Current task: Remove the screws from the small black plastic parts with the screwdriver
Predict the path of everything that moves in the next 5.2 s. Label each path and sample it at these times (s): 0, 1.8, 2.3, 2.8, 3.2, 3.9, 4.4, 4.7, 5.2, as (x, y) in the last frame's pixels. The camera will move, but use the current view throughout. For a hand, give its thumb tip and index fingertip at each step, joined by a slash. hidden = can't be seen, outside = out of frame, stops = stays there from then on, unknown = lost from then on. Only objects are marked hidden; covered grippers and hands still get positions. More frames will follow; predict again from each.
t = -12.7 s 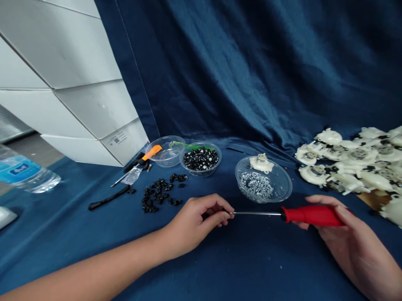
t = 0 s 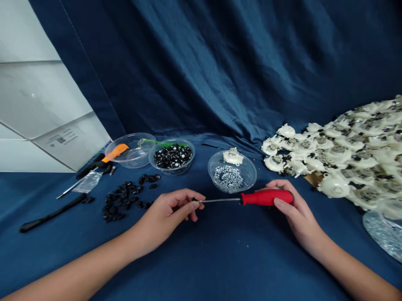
red-handled screwdriver: (254, 199) (253, 205) (249, 205) (252, 206) (305, 165) (307, 169) (265, 178) (305, 189) (262, 208)
small black plastic part: hidden hidden hidden hidden hidden hidden (195, 223) (195, 217) (197, 215)
right hand: (274, 194)/(267, 194) (268, 192)/(267, 205) (265, 195)/(264, 206) (271, 196)/(267, 204) (330, 155)/(313, 154) (351, 158)/(318, 164) (280, 184)/(280, 169) (352, 192)/(322, 183) (293, 203)/(271, 201)

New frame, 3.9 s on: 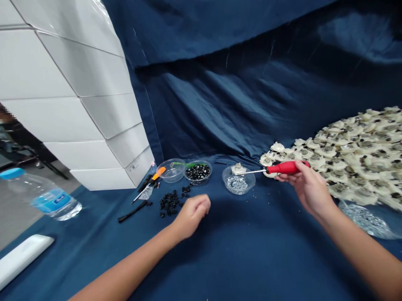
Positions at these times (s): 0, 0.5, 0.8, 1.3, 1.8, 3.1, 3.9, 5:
red-handled screwdriver: (278, 169) (257, 176) (279, 180) (261, 197) (266, 197) (265, 201) (264, 202) (267, 195)
small black plastic part: hidden (220, 208) (220, 205) (221, 203) (221, 205) (222, 212) (223, 212) (221, 198)
left hand: (208, 200)/(205, 214) (228, 211)/(227, 212) (222, 206)/(227, 207) (222, 203)/(228, 206) (223, 205)/(223, 215) (224, 215)/(219, 224) (224, 215)/(220, 224) (221, 199)/(226, 198)
right hand: (294, 160)/(285, 166) (263, 177)/(264, 170) (297, 177)/(287, 175) (277, 190)/(266, 192) (284, 190)/(272, 190) (282, 191)/(273, 191) (280, 195)/(273, 191) (285, 191)/(274, 191)

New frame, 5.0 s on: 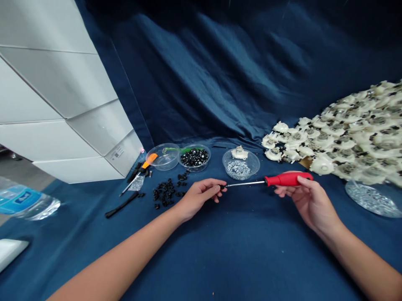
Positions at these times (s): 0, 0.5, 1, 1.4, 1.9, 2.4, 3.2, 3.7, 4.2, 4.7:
red-handled screwdriver: (274, 181) (275, 181) (273, 183) (275, 182) (273, 181) (272, 181) (271, 184) stops
left hand: (222, 187)/(227, 186) (226, 195)/(224, 192) (228, 200)/(221, 195) (224, 188)/(231, 190) (224, 189)/(228, 190) (225, 191)/(228, 194) (226, 194)/(229, 197) (225, 194)/(229, 195) (222, 191)/(227, 192) (222, 192)/(227, 192)
right hand: (296, 176)/(282, 175) (296, 176)/(282, 177) (294, 177)/(281, 177) (296, 177)/(282, 177) (293, 177)/(282, 178) (291, 178)/(281, 179) (294, 177)/(285, 176) (291, 177)/(284, 180) (288, 178)/(285, 186) (288, 179)/(286, 181)

